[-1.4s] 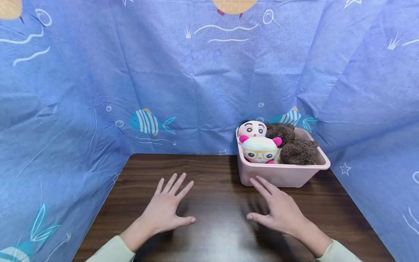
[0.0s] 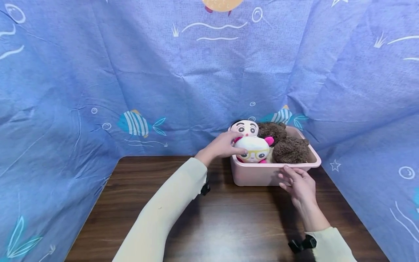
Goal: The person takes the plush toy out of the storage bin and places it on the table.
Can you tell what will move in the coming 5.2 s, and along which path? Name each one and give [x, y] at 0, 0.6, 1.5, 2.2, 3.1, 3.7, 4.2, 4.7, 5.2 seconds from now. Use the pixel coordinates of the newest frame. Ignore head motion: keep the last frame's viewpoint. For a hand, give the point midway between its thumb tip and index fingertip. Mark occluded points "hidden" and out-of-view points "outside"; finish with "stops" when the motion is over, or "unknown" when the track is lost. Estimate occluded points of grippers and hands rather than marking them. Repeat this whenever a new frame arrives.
pink and white panda plush with glasses: [253, 151] [255, 151] [255, 130] [175, 127] [140, 149] stops
left hand: [246, 144] [251, 146] [249, 120] [170, 114] [128, 139] [128, 138] [132, 127] [184, 118] [228, 119]

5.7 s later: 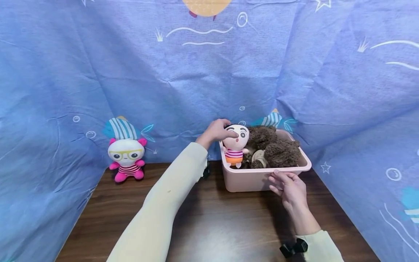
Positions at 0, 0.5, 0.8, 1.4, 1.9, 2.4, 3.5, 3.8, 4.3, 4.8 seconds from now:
cartoon boy plush in striped shirt: [235, 144] [237, 147] [238, 147] [236, 138] [224, 122] [190, 129] [187, 157] stops
left hand: [234, 129] [234, 135] [236, 134] [232, 121] [215, 106] [182, 114] [181, 145] [181, 144] [182, 142] [202, 132]

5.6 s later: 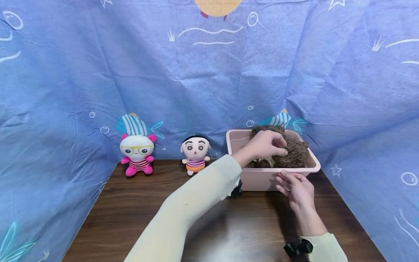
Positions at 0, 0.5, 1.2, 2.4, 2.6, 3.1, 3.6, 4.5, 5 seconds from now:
brown teddy bear in beige shirt: [288, 157] [288, 156] [288, 155] [291, 147] [289, 140] [268, 125] [227, 127] [143, 161] [124, 179]
left hand: [288, 150] [294, 154] [289, 151] [292, 131] [290, 123] [264, 102] [215, 100] [124, 134] [105, 153]

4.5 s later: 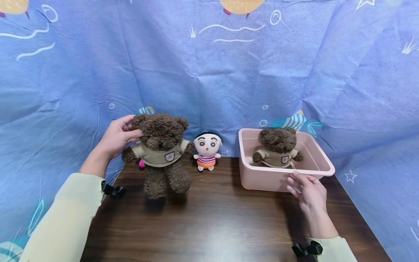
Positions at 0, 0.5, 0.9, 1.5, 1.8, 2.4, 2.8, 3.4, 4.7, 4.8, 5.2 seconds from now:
brown teddy bear in beige shirt: [160, 153] [141, 171] [136, 180] [134, 182] [135, 182] [139, 180] [149, 174] stops
left hand: [143, 126] [123, 144] [121, 157] [120, 155] [121, 153] [125, 148] [127, 140] [176, 120] [276, 130] [279, 132] [281, 135]

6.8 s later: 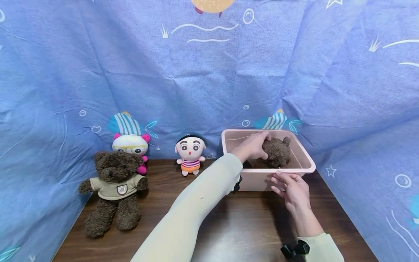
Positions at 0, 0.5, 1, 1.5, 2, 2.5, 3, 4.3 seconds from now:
brown teddy bear in beige shirt: [270, 156] [269, 151] [263, 146] [251, 130] [232, 126] [200, 146] [186, 177] [184, 192]
left hand: [271, 148] [270, 138] [261, 122] [242, 101] [218, 92] [182, 114] [172, 146] [177, 161]

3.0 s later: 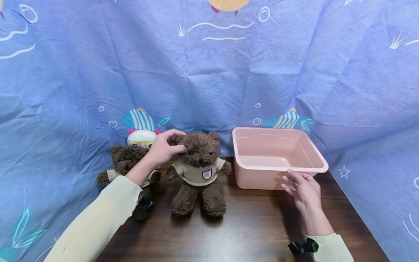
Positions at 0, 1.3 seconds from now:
brown teddy bear in beige shirt: [199, 172] [196, 187]
left hand: [185, 142] [190, 157]

